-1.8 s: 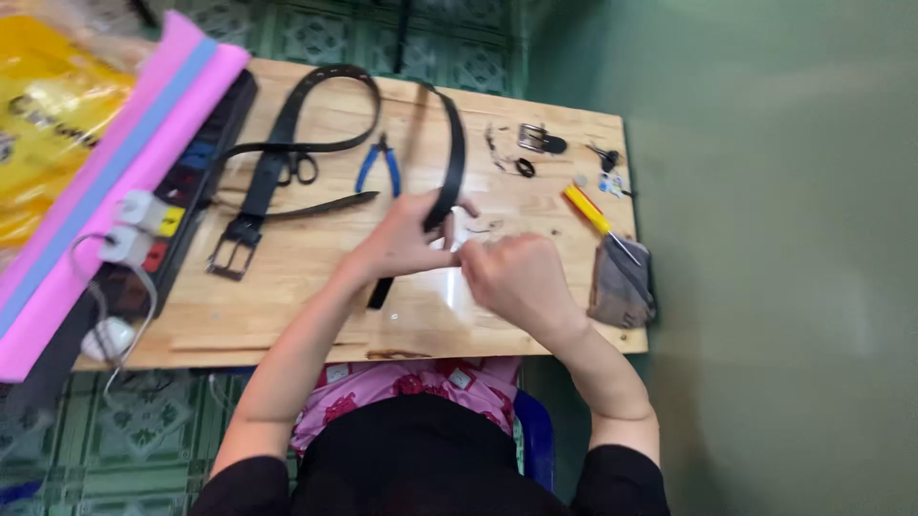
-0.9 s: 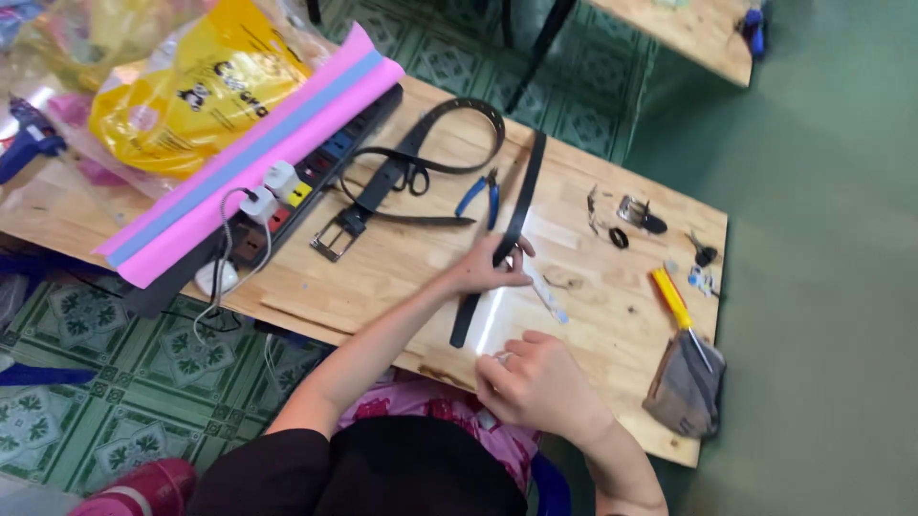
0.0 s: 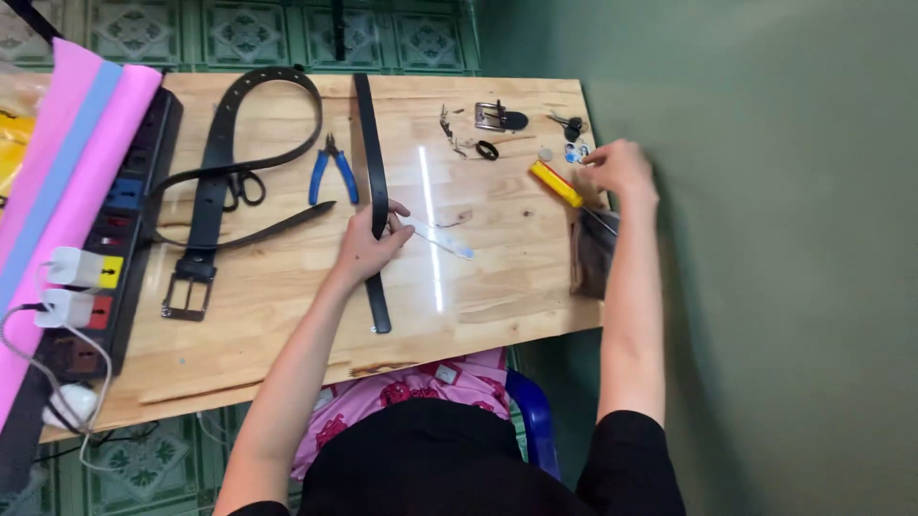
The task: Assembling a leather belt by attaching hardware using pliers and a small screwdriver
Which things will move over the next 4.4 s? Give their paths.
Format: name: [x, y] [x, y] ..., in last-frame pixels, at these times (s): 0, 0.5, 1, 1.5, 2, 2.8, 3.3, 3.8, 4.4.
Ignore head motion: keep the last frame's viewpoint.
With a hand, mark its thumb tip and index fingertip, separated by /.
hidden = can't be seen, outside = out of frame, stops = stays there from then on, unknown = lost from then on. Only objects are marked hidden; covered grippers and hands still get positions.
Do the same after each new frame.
left hand: [408, 229]/[407, 212] [407, 231]/[406, 214] [403, 233]/[402, 216] [405, 230]/[401, 220] [403, 231]/[399, 220] [400, 235]/[401, 210] [387, 221]/[388, 199] [383, 224]/[384, 207] [383, 223]/[383, 210]
right hand: [588, 169]/[585, 164] [572, 173]/[578, 166] [570, 176]/[571, 170] [571, 175]/[573, 173] [579, 168]/[580, 169] [427, 241]/[418, 248] [420, 95]/[424, 108] [418, 223]/[428, 223] [668, 68]/[652, 84]

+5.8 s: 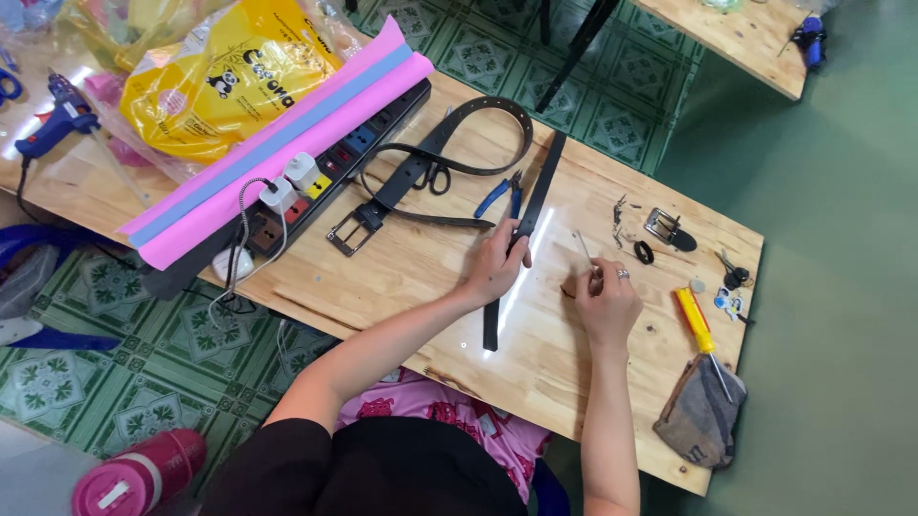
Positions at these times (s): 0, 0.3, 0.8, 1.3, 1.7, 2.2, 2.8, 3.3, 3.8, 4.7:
narrow black leather belt strap: [525, 229] [525, 231] [528, 231] [532, 232] [534, 234] [560, 243] stops
small clear plastic ruler: [587, 259] [589, 260] [586, 262] [595, 261] [581, 267] [585, 280] [575, 279] [597, 278] [596, 279] [578, 277]
left hand: [525, 239]/[532, 235] [526, 238]/[530, 238] [530, 240]/[532, 245] [525, 247]/[543, 236] [531, 249]/[548, 236] [545, 259]/[567, 256] [537, 263]/[558, 250] [542, 266]/[560, 251] [547, 268]/[562, 250] [545, 263]/[561, 242]
right hand: [591, 273]/[592, 262] [591, 272]/[592, 263] [580, 265]/[589, 271] [588, 262]/[593, 267] [575, 268]/[586, 270] [587, 266]/[587, 265] [572, 275]/[572, 267] [589, 264]/[597, 255] [586, 273]/[592, 263] [571, 279]/[576, 271]

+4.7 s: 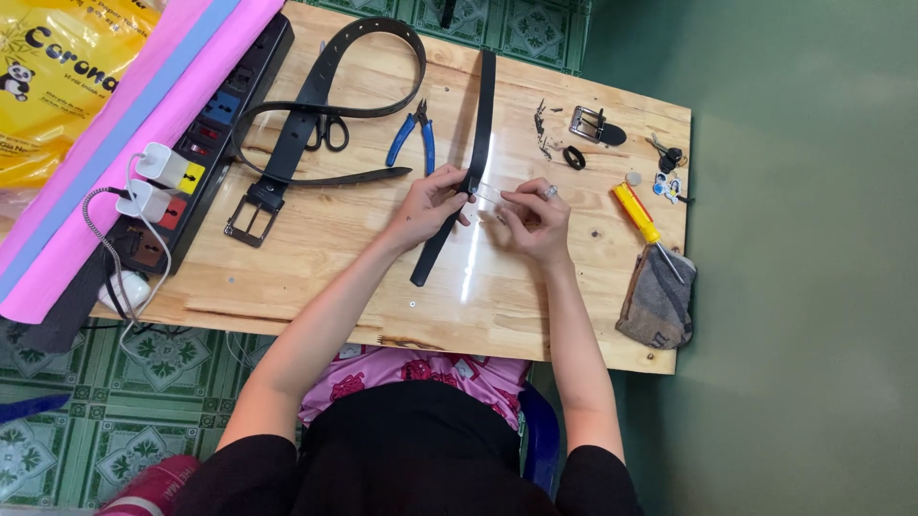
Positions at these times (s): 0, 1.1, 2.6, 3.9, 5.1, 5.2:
narrow black leather belt strap: [475, 172] [467, 167] [467, 165] [469, 166] [462, 158] [464, 159]
small clear plastic ruler: [505, 202] [530, 172] [500, 197] [497, 225] [509, 196] [518, 184]
left hand: [468, 197]/[479, 170] [464, 186]/[473, 165] [459, 184]/[462, 165] [457, 191]/[462, 172] [454, 179]/[457, 161] [456, 179]/[459, 164]
right hand: [498, 206]/[501, 196] [538, 179]/[535, 174] [515, 200]/[497, 194] [486, 227]/[483, 213] [496, 190]/[493, 173] [507, 178]/[506, 156]

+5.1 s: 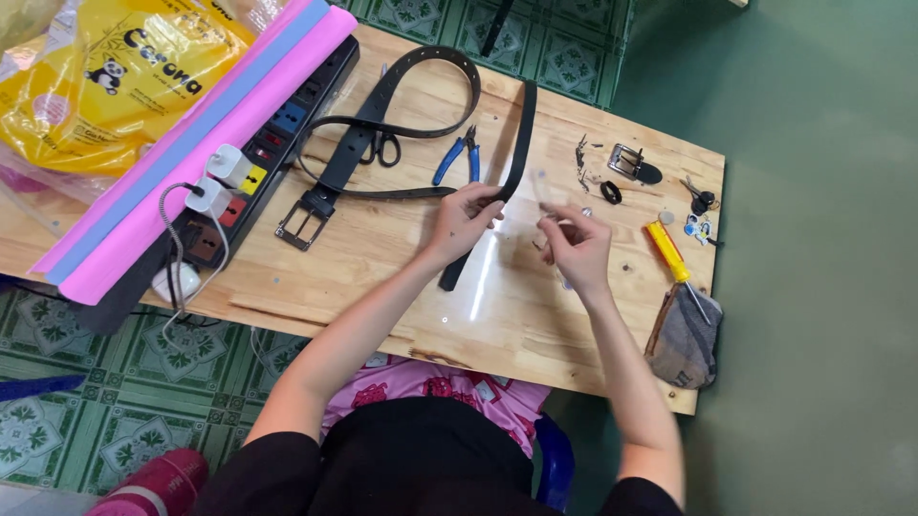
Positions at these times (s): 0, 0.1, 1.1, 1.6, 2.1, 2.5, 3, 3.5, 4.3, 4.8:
left hand: [500, 205]/[504, 188] [501, 205]/[505, 191] [499, 198]/[500, 193] [481, 186]/[487, 177] [500, 196]/[505, 194] [504, 207]/[512, 207] [513, 217]/[515, 202] stops
right hand: [543, 221]/[542, 204] [554, 210]/[556, 189] [562, 219]/[561, 210] [578, 211]/[580, 210] [617, 208]/[628, 190] [614, 208]/[617, 202] [627, 207]/[626, 203] [629, 208]/[630, 204] [616, 207]/[622, 195] [615, 211]/[620, 207]

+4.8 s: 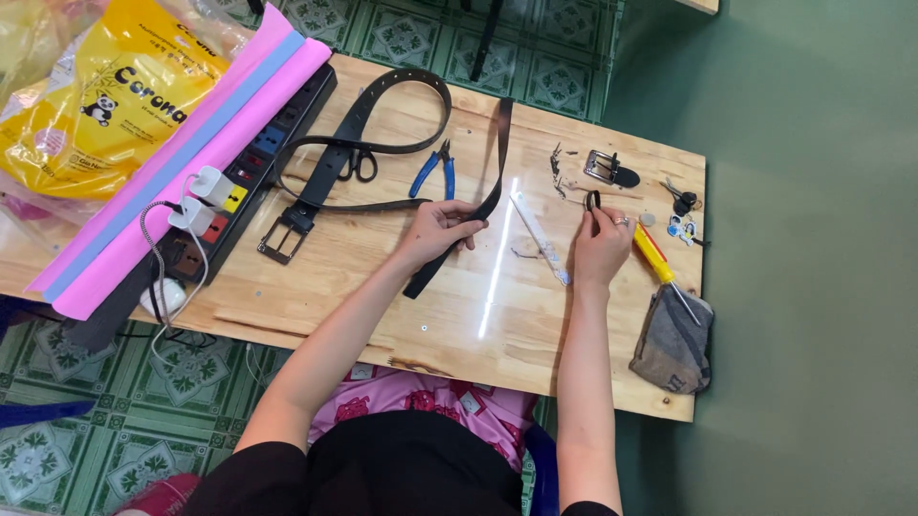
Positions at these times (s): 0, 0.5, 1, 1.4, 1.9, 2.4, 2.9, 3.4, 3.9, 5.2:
narrow black leather belt strap: [491, 201] [490, 203] [489, 204] [490, 204] [489, 205] [491, 207] [487, 208] [489, 204] [487, 204] [475, 187]
small black belt keeper loop: [592, 201] [600, 209] [599, 211] [594, 210] [604, 215] [598, 215] [597, 215] [596, 204] [598, 187] [587, 191]
left hand: [481, 227]/[482, 211] [480, 228]/[481, 209] [480, 228]/[482, 213] [479, 228]/[481, 213] [480, 228]/[483, 212] [484, 231]/[485, 214] [480, 229]/[481, 213] [480, 228]/[481, 211] [478, 225]/[480, 208] [472, 202]/[471, 195]
right hand: [587, 214]/[592, 210] [588, 218]/[596, 218] [588, 221]/[596, 219] [589, 224]/[595, 222] [586, 218]/[595, 224] [589, 222]/[604, 218] [589, 220]/[598, 216] [591, 214]/[594, 208] [593, 197]/[597, 193] [569, 195]/[561, 188]

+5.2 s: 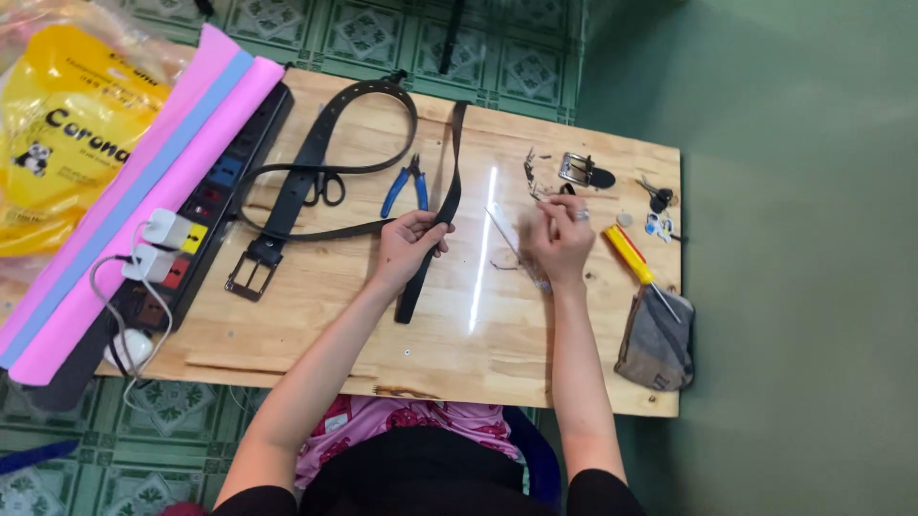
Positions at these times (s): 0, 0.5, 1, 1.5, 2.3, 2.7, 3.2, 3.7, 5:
narrow black leather belt strap: [448, 209] [486, 218] [365, 304] [330, 309] [381, 327] [407, 340] [413, 334] [407, 333] [420, 329]
left hand: [445, 226]/[444, 217] [456, 318]/[476, 305] [242, 465]/[262, 438] outside/[187, 496] [168, 504]/[181, 479] [297, 415]/[307, 391] [449, 291]/[446, 246] [464, 248]/[476, 222] [423, 209]/[448, 202]
right hand: [544, 210]/[536, 205] [476, 234]/[476, 202] [457, 149]/[449, 148] [460, 96]/[440, 97] [482, 162]/[454, 165] [470, 219]/[456, 217] [474, 234]/[458, 229] [466, 238]/[463, 240] [496, 235]/[493, 223]

